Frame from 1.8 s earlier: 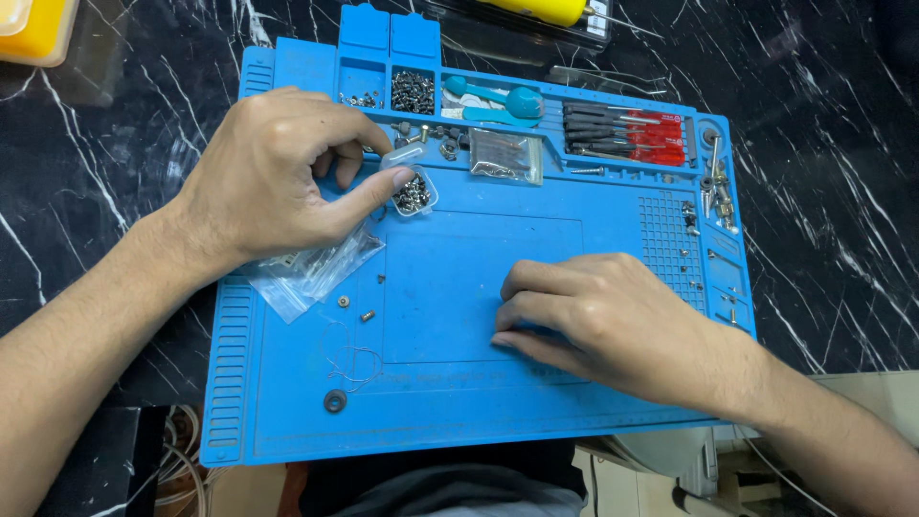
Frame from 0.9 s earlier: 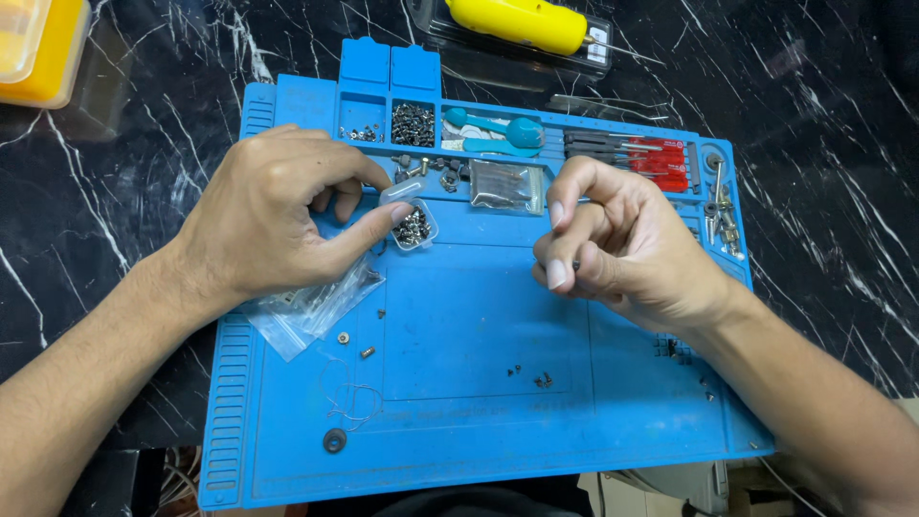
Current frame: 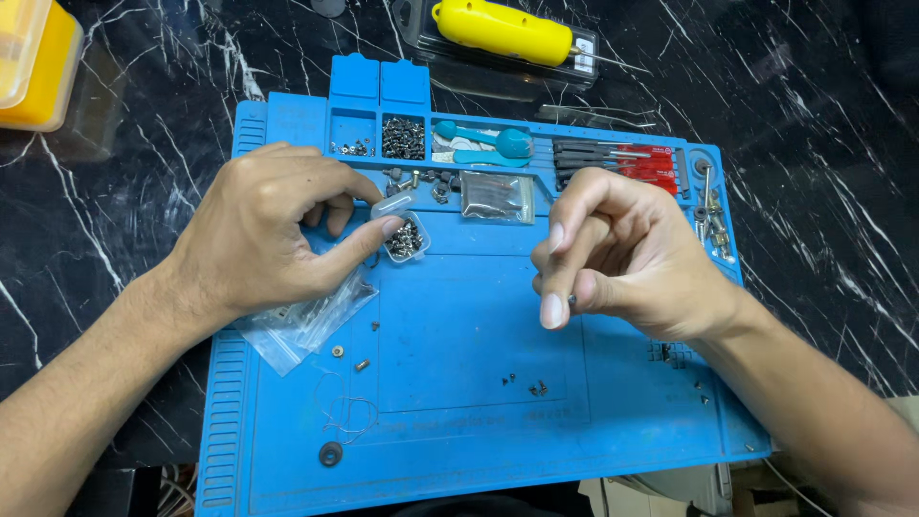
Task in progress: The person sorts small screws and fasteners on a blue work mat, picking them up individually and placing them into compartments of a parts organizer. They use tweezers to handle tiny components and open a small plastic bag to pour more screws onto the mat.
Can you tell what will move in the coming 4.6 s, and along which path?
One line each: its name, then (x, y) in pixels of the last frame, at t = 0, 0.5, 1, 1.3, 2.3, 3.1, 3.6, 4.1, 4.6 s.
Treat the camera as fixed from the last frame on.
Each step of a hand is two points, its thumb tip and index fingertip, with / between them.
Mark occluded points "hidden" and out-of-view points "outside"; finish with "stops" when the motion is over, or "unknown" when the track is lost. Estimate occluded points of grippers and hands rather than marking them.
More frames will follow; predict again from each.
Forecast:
small dark screw: (513, 376) (513, 376) (513, 376) (513, 376) (502, 334) (508, 320) (594, 340) (682, 324) (469, 228)
right hand: (575, 289)/(566, 253) (562, 293)/(557, 246) (408, 139)/(413, 107) (489, 329)/(489, 320) (516, 350)/(512, 337) (520, 328)/(520, 307) (573, 350)/(578, 334) (703, 326)/(654, 327) (471, 240)/(471, 225)

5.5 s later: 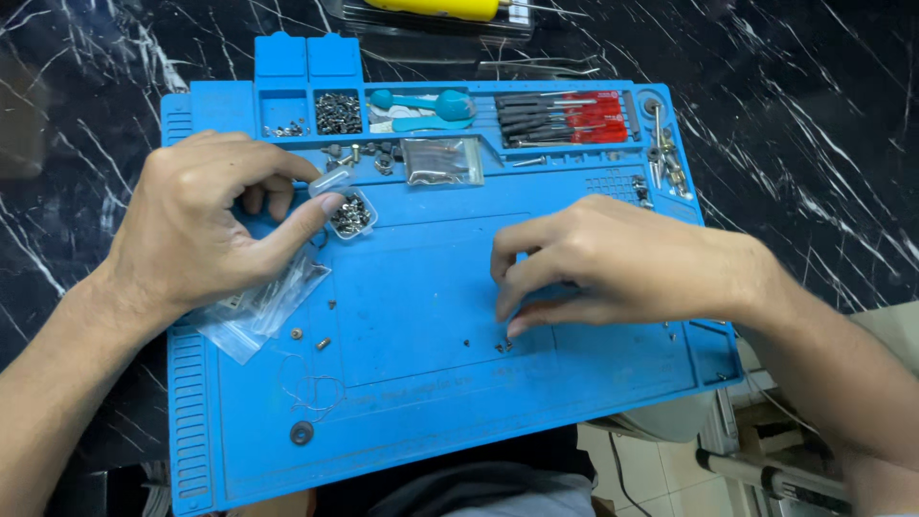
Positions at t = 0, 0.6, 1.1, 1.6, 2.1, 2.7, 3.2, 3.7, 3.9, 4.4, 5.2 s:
small silver screw: (507, 343) (503, 346) (503, 304) (512, 264) (517, 273) (522, 314) (510, 288) (511, 299) (511, 303) (501, 293) (498, 291)
left hand: (334, 203)/(313, 185) (336, 199)/(315, 184) (338, 204)/(318, 182) (342, 206)/(320, 184) (341, 206)/(322, 185) (343, 204)/(319, 180) (488, 282)/(479, 229) (498, 284)/(492, 262) (498, 281)/(484, 251) (489, 279)/(467, 236) (491, 277)/(467, 236)
right hand: (514, 342)/(508, 328) (509, 343)/(502, 342) (513, 292)/(508, 296) (510, 252)/(502, 263) (513, 261)/(510, 267) (517, 296)/(510, 303) (489, 275)/(501, 295) (502, 274)/(496, 286) (500, 284)/(497, 282) stops

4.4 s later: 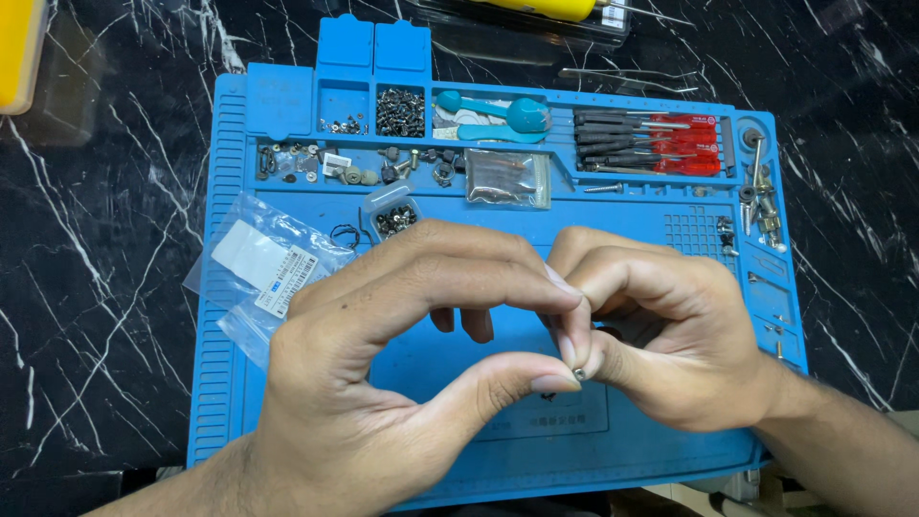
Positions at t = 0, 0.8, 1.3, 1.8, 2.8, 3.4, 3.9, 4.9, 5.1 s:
small silver screw: (580, 373) (576, 368) (505, 261) hidden hidden hidden hidden hidden hidden
small dark screw: (509, 389) (509, 389) (509, 389) (509, 389) (523, 381) (614, 404) (616, 405) (394, 94) hidden
left hand: (571, 360)/(552, 303) (573, 355)/(552, 303) (487, 258)/(501, 257) (399, 101)/(398, 91) (515, 383)/(514, 386) (617, 397)/(630, 339) (613, 393)/(628, 332) (388, 89)/(388, 78) (399, 100)/(399, 93)
right hand: (576, 356)/(567, 350) (568, 349)/(561, 348) (514, 269)/(497, 259) (536, 243)/(516, 241) (536, 212)/(536, 222) (546, 214)/(543, 226) (544, 215)/(541, 229) (548, 210)/(547, 220) (547, 213)/(548, 226)

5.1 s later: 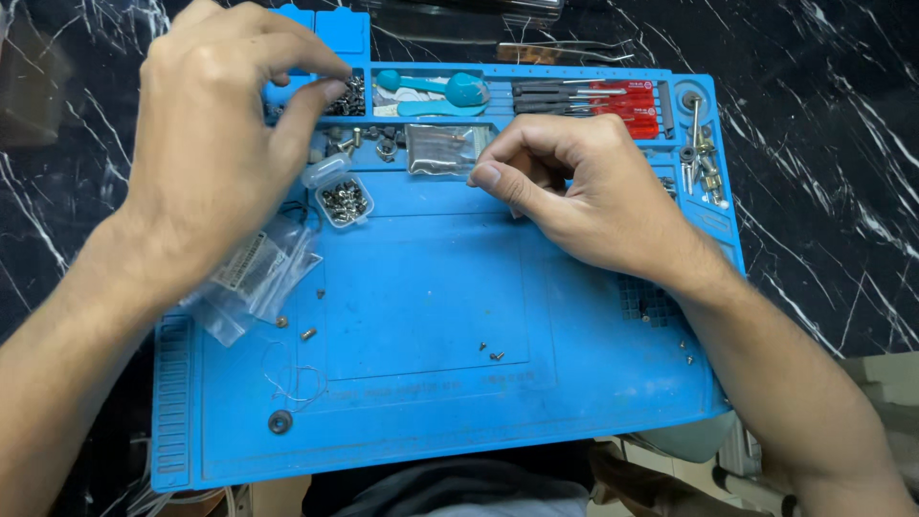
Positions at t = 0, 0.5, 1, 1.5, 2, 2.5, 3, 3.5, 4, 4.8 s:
small metal screw: (482, 346) (491, 339) (502, 330) (503, 316) (490, 330) (408, 174) (361, 84) hidden hidden hidden
small dark screw: (494, 356) (494, 356) (494, 356) (494, 356) (494, 356) (494, 356) (494, 356) (494, 356) (498, 360) (496, 301)
left hand: (336, 77)/(334, 69) (497, 348)/(491, 336) (498, 329)/(494, 334) (505, 320)/(515, 277) (493, 333)/(490, 275) (463, 274)/(469, 223) (356, 77)/(352, 79) (461, 272)/(445, 250) (498, 354)/(495, 358) (498, 253)/(523, 265)

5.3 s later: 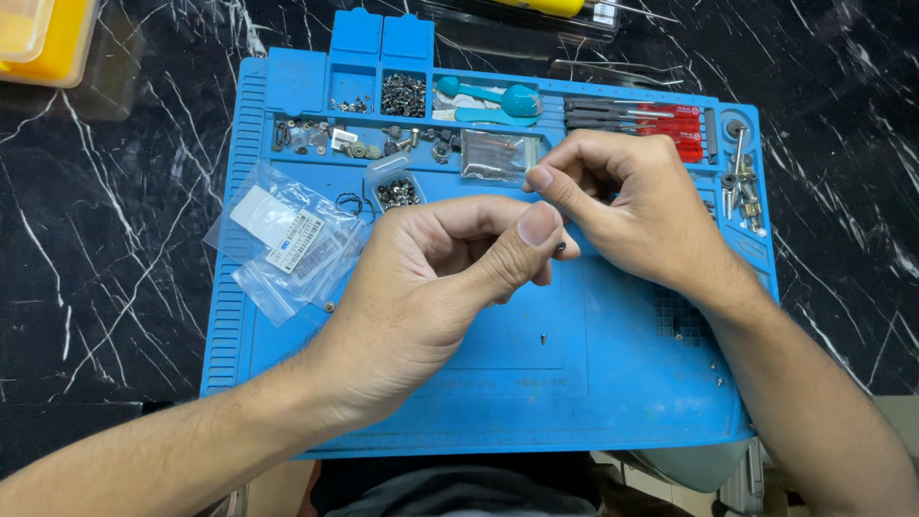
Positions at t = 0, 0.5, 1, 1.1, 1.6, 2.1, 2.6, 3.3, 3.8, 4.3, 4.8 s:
small silver screw: (543, 339) (543, 339) (543, 339) (543, 339) (553, 343) (551, 337) (548, 324) (421, 43) hidden hidden hidden
left hand: (542, 220)/(572, 259) (466, 70)/(456, 90) (453, 90)/(434, 78) (519, 216)/(496, 203) (559, 333)/(529, 333) (542, 287)/(566, 289) (562, 339)/(551, 284) (435, 46)/(411, 27) (382, 18)/(397, 5) (414, 19)/outside (349, 60)/(390, 45)
right hand: (531, 176)/(537, 194) (533, 172)/(539, 191) (533, 172)/(539, 191) (534, 173)/(543, 192) (531, 171)/(538, 188) (532, 170)/(535, 189) (531, 171)/(536, 191) (534, 173)/(538, 189) (534, 174)/(538, 190) (533, 175)/(536, 191) (511, 163)/(492, 130)

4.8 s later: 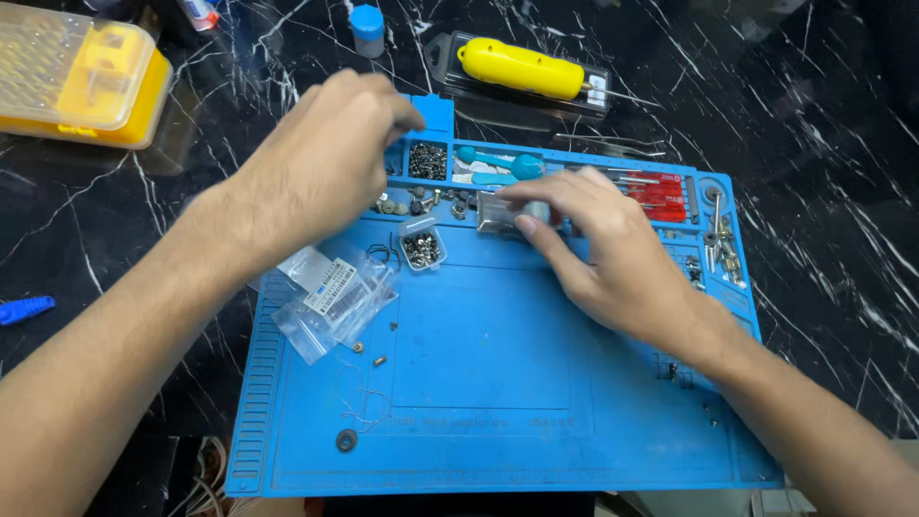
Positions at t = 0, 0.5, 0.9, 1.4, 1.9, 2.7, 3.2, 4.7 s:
blue compartment lid: (388, 110) (388, 110) (388, 110) (388, 110) (388, 110) (388, 110) (390, 101) (366, 104)
left hand: (380, 133)/(415, 121) (374, 167)/(394, 155) (389, 183)/(426, 163) (371, 162)/(417, 148) (344, 163)/(384, 165) (341, 133)/(379, 100) (351, 67)/(369, 56) (350, 195)/(357, 129)
right hand: (522, 223)/(505, 195) (478, 176)/(430, 152) (484, 180)/(433, 160) (478, 178)/(430, 163) (477, 175)/(428, 160) (475, 136)/(433, 119) (481, 126)/(452, 103) (376, 165)/(360, 149)

